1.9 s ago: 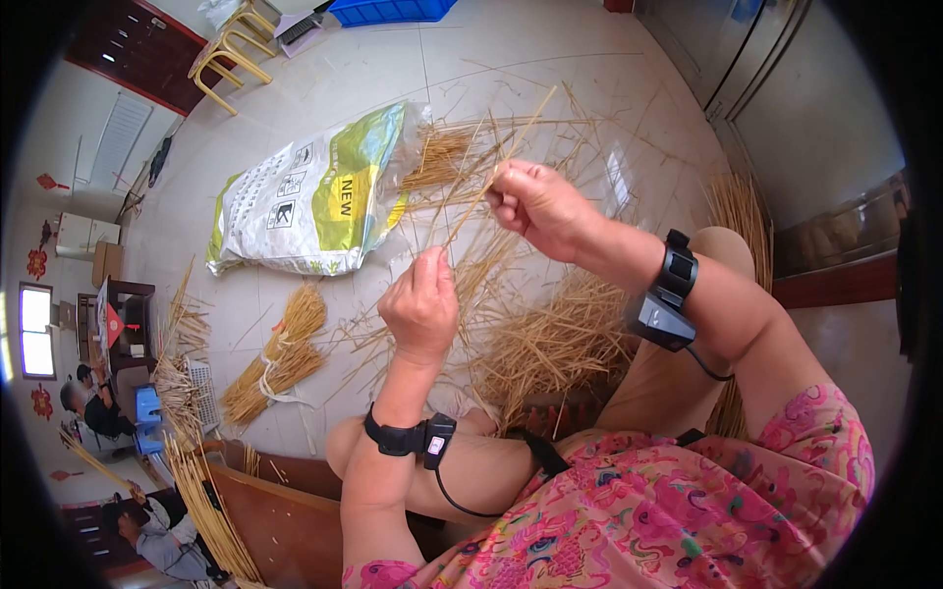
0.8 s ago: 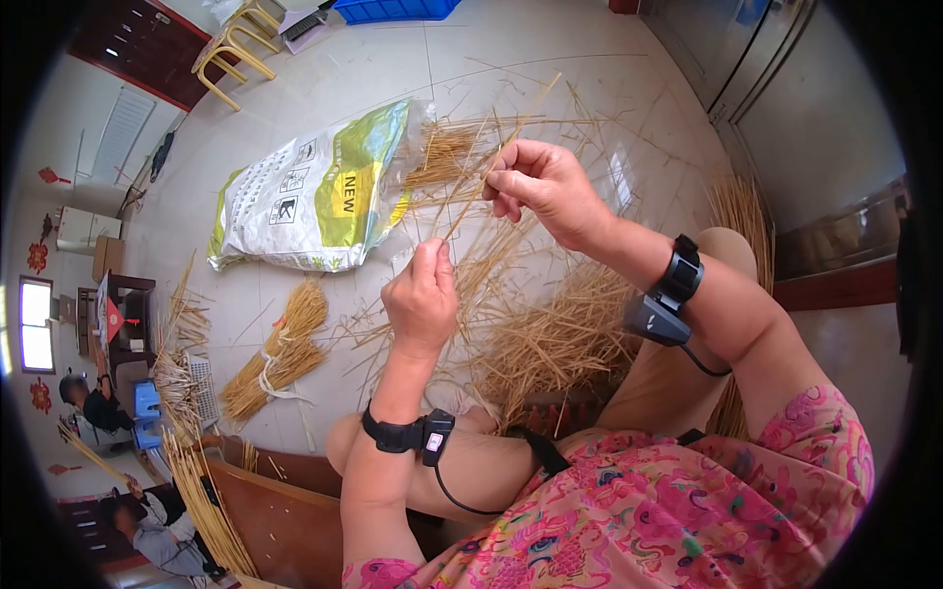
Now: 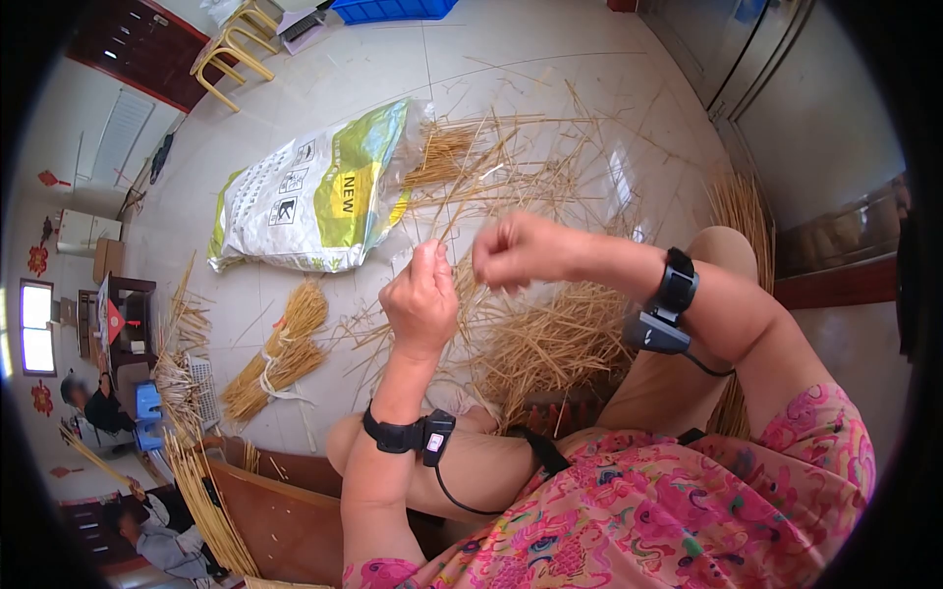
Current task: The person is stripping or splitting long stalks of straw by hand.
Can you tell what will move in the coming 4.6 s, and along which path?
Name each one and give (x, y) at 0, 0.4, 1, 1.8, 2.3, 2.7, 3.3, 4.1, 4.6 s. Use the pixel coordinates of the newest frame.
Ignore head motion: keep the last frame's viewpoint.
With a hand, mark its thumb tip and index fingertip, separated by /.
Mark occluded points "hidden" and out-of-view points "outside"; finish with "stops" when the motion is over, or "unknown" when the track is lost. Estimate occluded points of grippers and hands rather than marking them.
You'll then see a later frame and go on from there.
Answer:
long straw stalk: (488, 174) (487, 171) (493, 171) (500, 174) (507, 168) (506, 179) (619, 51) (837, 223) hidden
left hand: (441, 253)/(438, 248) (442, 253)/(442, 249) (449, 253)/(451, 260) (449, 254)/(445, 250) (454, 252)/(453, 247) (452, 251)/(448, 236) (392, 254)/(387, 253) (439, 248)/(413, 213) (454, 274)/(436, 237)
right hand: (474, 277)/(489, 285) (482, 178)/(475, 183) (486, 190)/(496, 197) (466, 239)/(471, 241) (472, 269)/(474, 268) (461, 251)/(465, 247) (618, 39)/(607, 52) (840, 206)/(837, 218) (761, 433)/(762, 433)

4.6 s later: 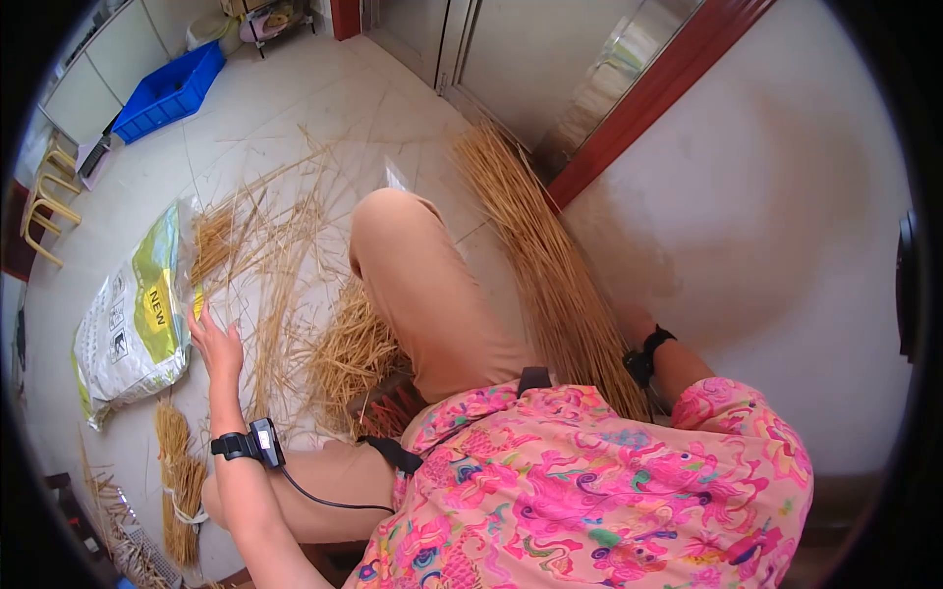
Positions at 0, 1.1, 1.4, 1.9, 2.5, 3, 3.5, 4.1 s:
long straw stalk: hidden hidden hidden hidden hidden (185, 297) (199, 231) (208, 180)
left hand: (229, 328)/(202, 304) (249, 407)/(246, 406) (251, 403)/(250, 402) (256, 378)/(252, 374) (254, 375)/(254, 372) (197, 335)/(206, 327) (198, 298)/(221, 284) (213, 300)/(239, 293)
right hand: (618, 318)/(620, 319) (188, 270)/(196, 281) (212, 254)/(222, 258) (226, 281)/(229, 275) (227, 274)/(230, 266) (218, 287)/(225, 278) (189, 219)/(198, 234) (209, 146)/(215, 164)

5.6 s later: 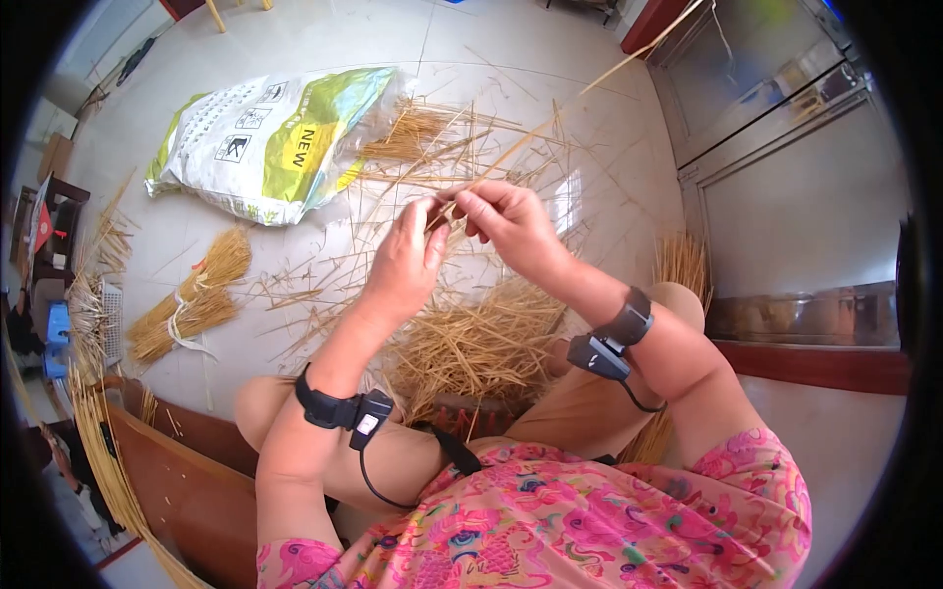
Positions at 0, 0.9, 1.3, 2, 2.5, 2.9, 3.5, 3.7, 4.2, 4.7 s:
long straw stalk: (530, 135) (471, 123) (461, 125) (481, 135) (485, 141) (477, 138) (363, 121) (367, 128) (248, 138) (231, 138)
left hand: (442, 224)/(438, 201) (452, 235)/(465, 249) (455, 234)/(470, 254) (449, 232)/(458, 250) (448, 233)/(464, 253) (442, 230)/(456, 248) (425, 215)/(430, 216) (423, 216)/(427, 217) (367, 194)/(377, 194) (315, 179)/(321, 173)
right hand: (460, 198)/(446, 204) (469, 171)/(457, 178) (460, 190)/(457, 201) (468, 186)/(466, 194) (460, 201)/(464, 216) (460, 197)/(463, 206) (442, 243)/(447, 240) (440, 245)/(445, 248) (461, 203)/(462, 221) (462, 295)/(458, 278)

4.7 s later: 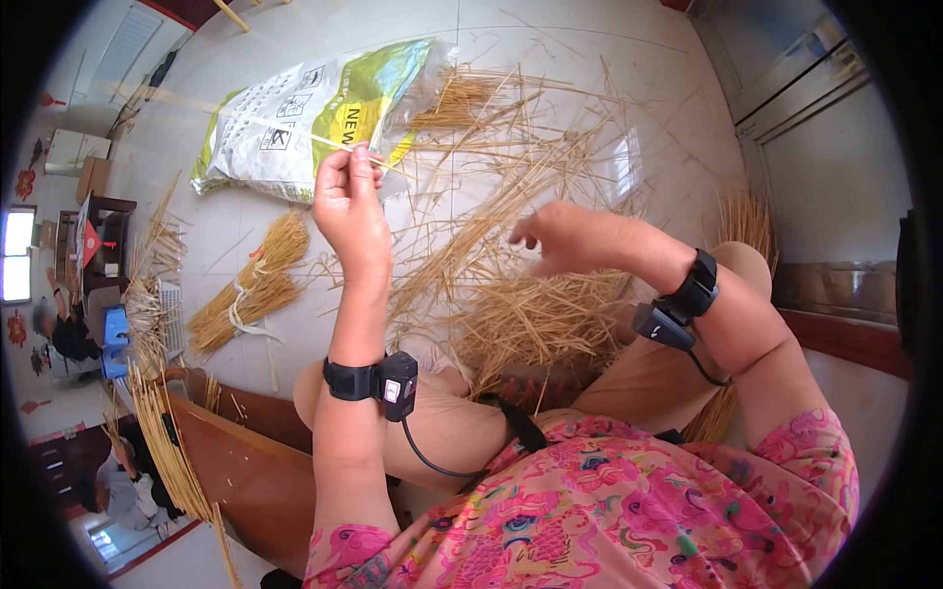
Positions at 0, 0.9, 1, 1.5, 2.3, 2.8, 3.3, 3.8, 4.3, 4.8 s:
long straw stalk: (265, 124) (594, 79) (565, 93) (544, 77) (554, 82) (587, 96) (583, 91) (573, 80) (566, 91) (610, 56)
left hand: (360, 152)/(366, 146) (444, 194)/(446, 170) (465, 197)/(465, 170) (461, 194)/(459, 191) (466, 200)/(464, 197) (466, 197)/(467, 196) (476, 202)/(477, 204) (463, 203)/(464, 202) (456, 198)/(459, 183) (431, 196)/(427, 171)
right hand: (527, 262)/(522, 244) (569, 89)/(550, 96) (528, 131)/(508, 135) (544, 103)/(541, 106) (531, 126)/(539, 138) (510, 163)/(505, 168) (498, 176)/(500, 183) (554, 100)/(553, 109) (547, 109)/(545, 121) (646, 42)/(636, 46)

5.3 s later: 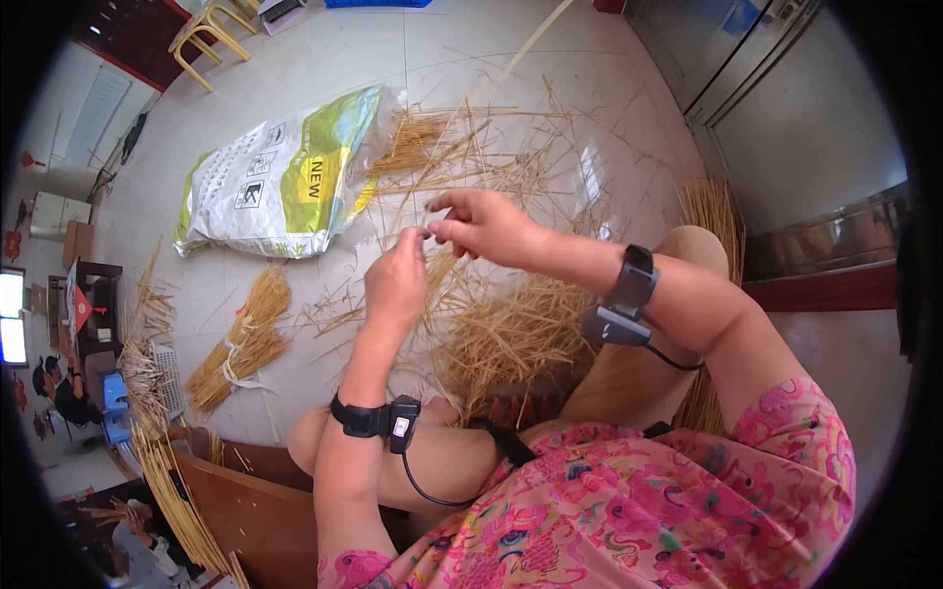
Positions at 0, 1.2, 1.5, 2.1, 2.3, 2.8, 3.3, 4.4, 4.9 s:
long straw stalk: hidden hidden hidden hidden hidden hidden hidden (406, 199) (452, 173)
left hand: (419, 248)/(422, 240) (433, 268)/(425, 237) (412, 293)/(404, 268) (396, 305)/(386, 293) (405, 314)/(396, 303) (402, 314)/(399, 311) (414, 310)/(411, 307) (366, 293)/(375, 292) (408, 241)/(433, 242)
right hand: (431, 225)/(431, 220) (747, 402)/(750, 398) (718, 445)/(720, 444) (765, 289)/(755, 287) (679, 215)/(652, 214) (466, 205)/(470, 205) (461, 209)/(468, 207) (460, 253)/(465, 249) (450, 154)/(444, 178)

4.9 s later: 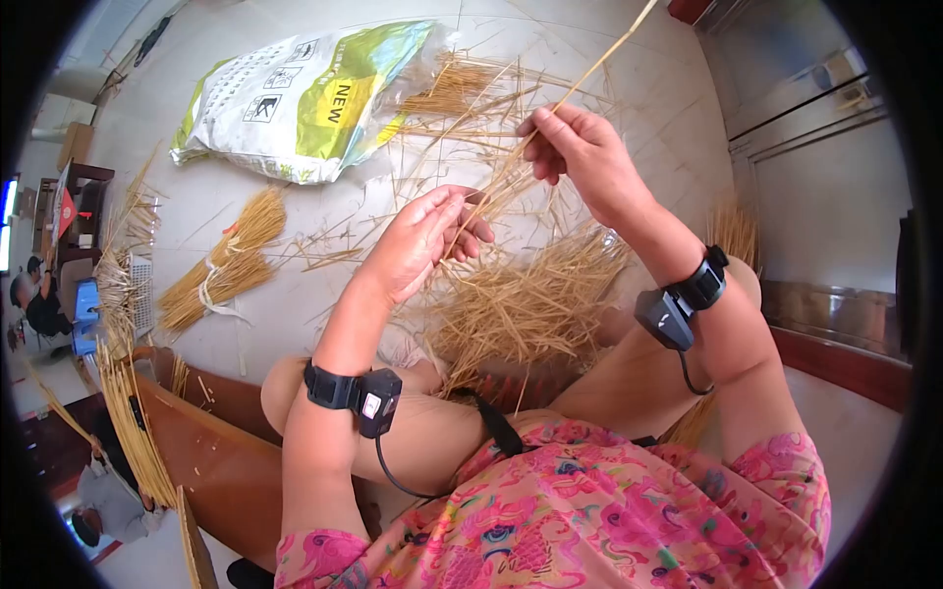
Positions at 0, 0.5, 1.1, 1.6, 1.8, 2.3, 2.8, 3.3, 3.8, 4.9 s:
long straw stalk: (533, 133) (600, 83) (568, 102) (535, 126) (518, 152) (510, 167) (496, 173) (496, 167) (542, 127) (580, 105)
left hand: (462, 195)/(486, 202) (369, 146)/(409, 165) (422, 159)/(415, 151) (497, 203)/(497, 198) (496, 210)/(504, 212) (489, 210)/(495, 214) (493, 216)/(498, 220) (488, 215)/(495, 220) (433, 192)/(439, 193) (471, 220)/(483, 233)
right hand: (540, 111)/(522, 135) (647, 43)/(624, 56) (554, 107)/(541, 132) (501, 167)/(505, 179) (506, 167)/(508, 184) (500, 176)/(502, 200) (491, 185)/(503, 207) (491, 185)/(504, 205) (536, 123)/(531, 146) (586, 87)/(566, 104)

